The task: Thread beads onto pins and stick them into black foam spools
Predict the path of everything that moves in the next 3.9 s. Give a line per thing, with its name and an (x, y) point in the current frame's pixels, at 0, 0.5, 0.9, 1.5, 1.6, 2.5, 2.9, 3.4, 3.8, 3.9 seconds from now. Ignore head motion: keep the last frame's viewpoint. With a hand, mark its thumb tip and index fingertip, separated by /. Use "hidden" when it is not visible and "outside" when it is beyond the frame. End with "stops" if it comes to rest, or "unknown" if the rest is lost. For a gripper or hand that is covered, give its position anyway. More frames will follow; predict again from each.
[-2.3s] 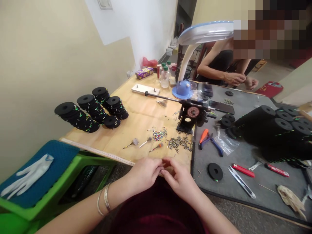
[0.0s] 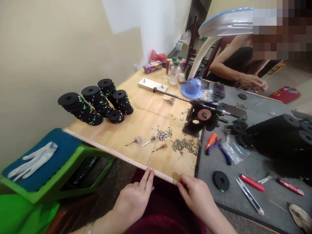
thin beaded fishing line: (175, 183) (180, 184) (180, 185) (182, 186) (182, 186) (180, 185) (187, 179) (203, 183) (191, 187) (192, 186)
left hand: (148, 184)/(152, 172) (152, 184)/(152, 172) (152, 181)/(152, 172) (150, 182)/(152, 173) (150, 182)/(152, 173) (150, 182)/(152, 173) (150, 177)/(151, 170) (179, 191)/(179, 190) (189, 187)/(190, 184) (192, 187)/(193, 187)
right hand: (180, 182)/(179, 188) (185, 185)/(183, 189) (185, 186)/(183, 191) (188, 187)/(185, 190) (188, 187)/(185, 190) (184, 186)/(179, 183) (192, 181)/(187, 179) (213, 191)/(209, 182) (196, 186)/(193, 188) (196, 187)/(194, 189)

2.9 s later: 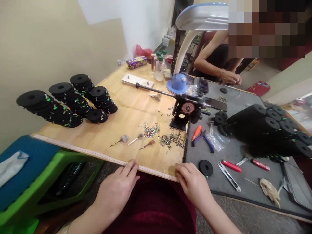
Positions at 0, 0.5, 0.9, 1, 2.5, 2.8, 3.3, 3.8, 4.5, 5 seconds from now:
black foam spool: (206, 168) (206, 168) (206, 168) (206, 168) (206, 168) (206, 168) (206, 168) (206, 168) (205, 170) (195, 190)
thin beaded fishing line: (175, 170) (189, 171) (178, 178) (179, 176) (185, 175) (185, 174) (186, 175) (185, 176) (181, 176) (193, 232)
left hand: (138, 174)/(139, 166) (166, 182)/(167, 182) (177, 178)/(177, 175) (179, 177)/(180, 177) (184, 176)/(185, 176) (183, 178)/(187, 175) (183, 176)/(184, 179) (181, 174)/(183, 177) (175, 174)/(178, 173) (191, 216)/(199, 180)
right hand: (179, 172)/(175, 170) (198, 177)/(194, 170) (183, 176)/(180, 178) (183, 176)/(181, 179) (189, 177)/(186, 173) (189, 177)/(186, 170) (190, 177)/(187, 174) (190, 177)/(186, 172) (205, 172)/(211, 168) (209, 197)/(201, 177)

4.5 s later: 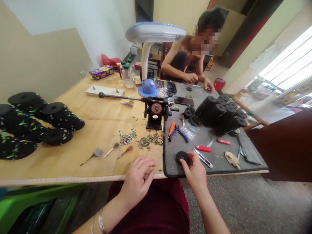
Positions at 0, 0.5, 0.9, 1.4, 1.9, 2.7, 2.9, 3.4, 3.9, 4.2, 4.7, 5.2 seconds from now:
black foam spool: (182, 159) (158, 173) (142, 213) (130, 204) (122, 189) (144, 212) (146, 230) (145, 206) (149, 225) (150, 209) (148, 205) (146, 200)
thin beaded fishing line: (159, 170) (157, 202) (142, 225) (132, 210) (125, 200) (144, 218) (148, 216) (148, 211) (140, 230) hidden hidden hidden
left hand: (153, 170)/(156, 168) (156, 192)/(155, 159) outside/(135, 189) (133, 219)/(127, 184) (120, 197)/(119, 173) (142, 229)/(146, 195) outside/(149, 208) (147, 218)/(148, 192) outside/(146, 212) (150, 227)/(151, 210) (146, 216)/(144, 201) (153, 206)/(148, 191)
right hand: (182, 159)/(186, 155) (165, 170)/(163, 159) (150, 211)/(141, 198) outside/(121, 214) outside/(137, 230) (158, 208)/(155, 208) (155, 195)/(157, 198) (152, 217)/(151, 225) (160, 209)/(152, 201) (155, 207)/(153, 204) (150, 209)/(146, 204) (156, 204)/(150, 203)

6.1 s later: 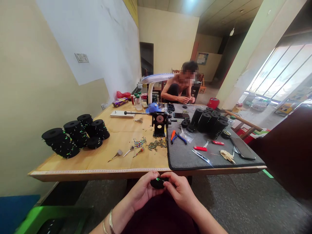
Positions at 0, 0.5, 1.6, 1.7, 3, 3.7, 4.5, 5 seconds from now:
black foam spool: (158, 183) (161, 185) (163, 189) (163, 189) (163, 189) (161, 190) (160, 186) (159, 185)
left hand: (158, 175)/(159, 177) (163, 180)/(162, 183) (164, 183)/(165, 183) (164, 183)/(165, 181) (164, 186)/(164, 184) (163, 188)/(163, 183) (164, 187)/(161, 187) (160, 186)/(156, 185)
right hand: (165, 183)/(161, 179) (165, 187)/(160, 181) (169, 188)/(164, 185) (170, 187)/(164, 186) (166, 183)/(164, 186) (164, 180)/(165, 186) (163, 181)/(162, 186) (173, 167)/(172, 171)

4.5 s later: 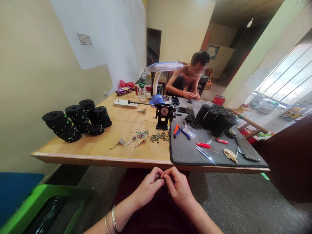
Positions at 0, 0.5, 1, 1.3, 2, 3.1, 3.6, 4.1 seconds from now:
black foam spool: (161, 179) (161, 178) (148, 174) (144, 173) (136, 171) (140, 172) (139, 174) (140, 177)
thin beaded fishing line: hidden (162, 177) (150, 174) (146, 173) (139, 170) (143, 169) (142, 172) hidden
left hand: (165, 180)/(162, 180) (161, 179)/(157, 178) (149, 176)/(145, 176) (144, 174)/(141, 176) (136, 171)/(134, 172) (141, 171)/(140, 171) (142, 174)/(141, 172) (144, 178)/(141, 171)
right hand: (165, 175)/(163, 179) (175, 162)/(174, 165) (157, 145)/(156, 145) (151, 136)/(150, 136) (148, 140)/(147, 142) (146, 171)/(146, 172) (146, 172)/(145, 175) (146, 173)/(147, 176)

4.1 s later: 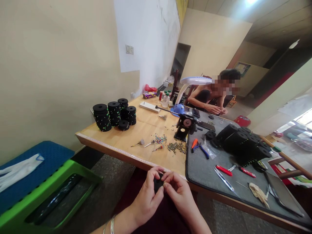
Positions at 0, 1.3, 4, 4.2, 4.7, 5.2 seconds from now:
black foam spool: (158, 185) (162, 177) hidden hidden hidden hidden
black foam spool: (215, 141) (215, 141) (215, 141) (215, 141) (216, 141) (209, 151)
left hand: (162, 187)/(160, 179) (164, 179)/(162, 174) unknown
right hand: (165, 183)/(166, 187) (169, 175)/(169, 180) (202, 150)/(199, 150) (215, 151)/(212, 150) (216, 144)/(217, 144) (210, 156)/(208, 152)

